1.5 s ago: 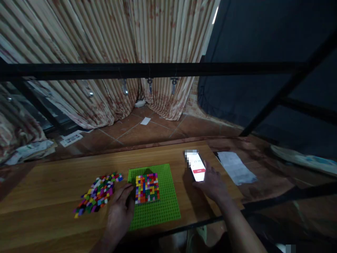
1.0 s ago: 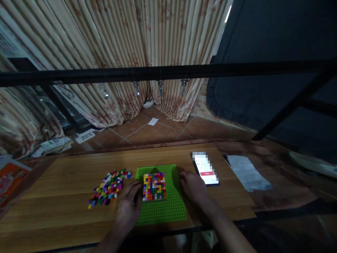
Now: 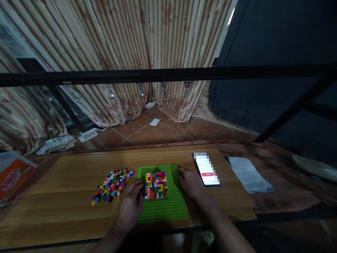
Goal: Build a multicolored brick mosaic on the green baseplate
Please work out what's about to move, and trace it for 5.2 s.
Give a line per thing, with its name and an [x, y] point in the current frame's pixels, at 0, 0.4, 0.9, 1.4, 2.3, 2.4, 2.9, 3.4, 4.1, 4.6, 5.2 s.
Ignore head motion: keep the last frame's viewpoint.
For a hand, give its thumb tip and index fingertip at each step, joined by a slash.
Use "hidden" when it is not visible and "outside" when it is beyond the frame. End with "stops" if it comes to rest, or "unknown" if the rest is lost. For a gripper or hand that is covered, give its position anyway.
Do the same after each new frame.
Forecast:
small white brick: hidden hidden hidden hidden hidden hidden hidden [152, 184] [158, 185] [165, 177] [171, 175]
left hand: [141, 191]/[145, 185] [141, 191]/[145, 185] [141, 191]/[145, 185] [140, 194]/[145, 187] [114, 182]/[117, 177] [113, 182]/[117, 177] [122, 181]/[123, 180] [148, 188]/[148, 183] [158, 188]/[158, 186] [146, 182]/[145, 180] [136, 187]/[140, 185]
right hand: [181, 177]/[177, 172] [182, 176]/[177, 173] [181, 175]/[177, 172] [181, 176]/[178, 173] [181, 176]/[178, 174] [181, 176]/[178, 174] [181, 176]/[178, 174] [159, 187]/[155, 183] [158, 188]/[155, 191] [167, 179]/[164, 180] [172, 175]/[170, 176]

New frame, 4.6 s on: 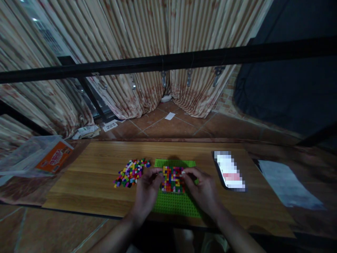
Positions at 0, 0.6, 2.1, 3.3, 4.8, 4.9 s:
left hand: [164, 174]/[163, 172] [153, 177]/[156, 175] [153, 178]/[157, 175] [152, 177]/[156, 173] [155, 182]/[156, 178] [156, 184]/[158, 179]
right hand: [185, 174]/[182, 175] [190, 171]/[188, 171] [184, 169]/[183, 166] [183, 168]/[182, 166] [187, 174]/[182, 172] [186, 174]/[182, 171]

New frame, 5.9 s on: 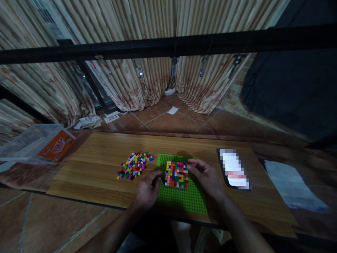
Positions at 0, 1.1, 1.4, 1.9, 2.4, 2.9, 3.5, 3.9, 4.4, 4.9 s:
left hand: [159, 178]/[162, 174] [158, 179]/[161, 175] [142, 173]/[145, 169] [137, 170]/[140, 168] [159, 171]/[163, 171] [181, 170]/[185, 168] stops
right hand: [188, 166]/[187, 162] [186, 164]/[183, 167] [192, 161]/[187, 164] [191, 162]/[187, 166] [192, 161]/[188, 165] [194, 160]/[189, 164] [192, 161]/[188, 163] [190, 163]/[186, 164] [186, 167]/[184, 164] [186, 167]/[183, 166]

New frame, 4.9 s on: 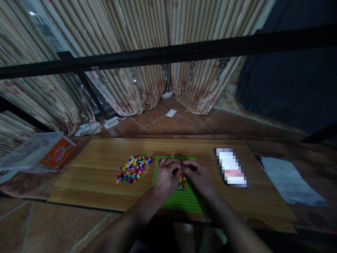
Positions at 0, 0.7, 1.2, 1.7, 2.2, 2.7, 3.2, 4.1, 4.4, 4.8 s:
left hand: [180, 169]/[183, 171] [179, 169]/[183, 171] [178, 170]/[183, 171] [179, 169]/[183, 170] [146, 167]/[150, 164] [140, 169]/[143, 167] [145, 172]/[148, 170] [149, 170]/[152, 173] [149, 169]/[152, 174] [148, 169]/[151, 168]
right hand: [184, 167]/[181, 167] [183, 168]/[181, 166] [183, 168]/[181, 166] [183, 168]/[181, 166] [190, 160]/[188, 165] [188, 163]/[186, 165] stops

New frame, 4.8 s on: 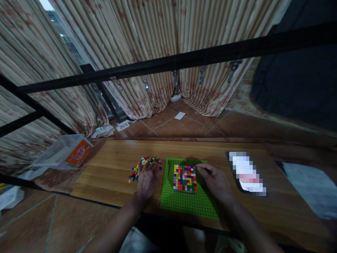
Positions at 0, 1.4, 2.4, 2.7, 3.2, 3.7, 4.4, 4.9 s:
left hand: [158, 170]/[161, 169] [190, 173]/[197, 166] [192, 172]/[199, 170] [192, 172]/[199, 171] [190, 171]/[195, 169] [189, 172]/[195, 169] [188, 172]/[192, 161] [187, 173]/[193, 162]
right hand: [198, 167]/[194, 168] [201, 166]/[196, 167] [200, 166]/[196, 167] [201, 167]/[196, 167] [200, 167]/[195, 167] [200, 166]/[195, 168] [192, 170]/[190, 167] [192, 171]/[188, 167]

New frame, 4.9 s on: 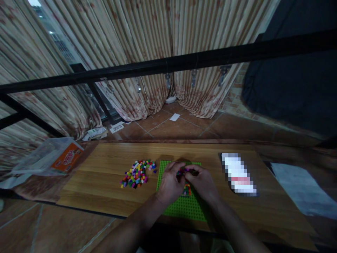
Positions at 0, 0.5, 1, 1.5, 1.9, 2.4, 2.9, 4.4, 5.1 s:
left hand: [181, 176]/[187, 165] [160, 178]/[164, 166] [149, 176]/[156, 174] [157, 171]/[160, 175] [180, 180]/[179, 186] [186, 181]/[186, 189] [172, 172]/[175, 179] [162, 187]/[166, 185] [146, 182]/[147, 182]
right hand: [186, 174]/[182, 170] [193, 166]/[191, 166] [199, 171]/[197, 170] [208, 173]/[204, 172] [194, 183]/[190, 180] [186, 188]/[183, 185] [197, 175]/[195, 175] [187, 176]/[188, 180] [199, 167]/[199, 171]

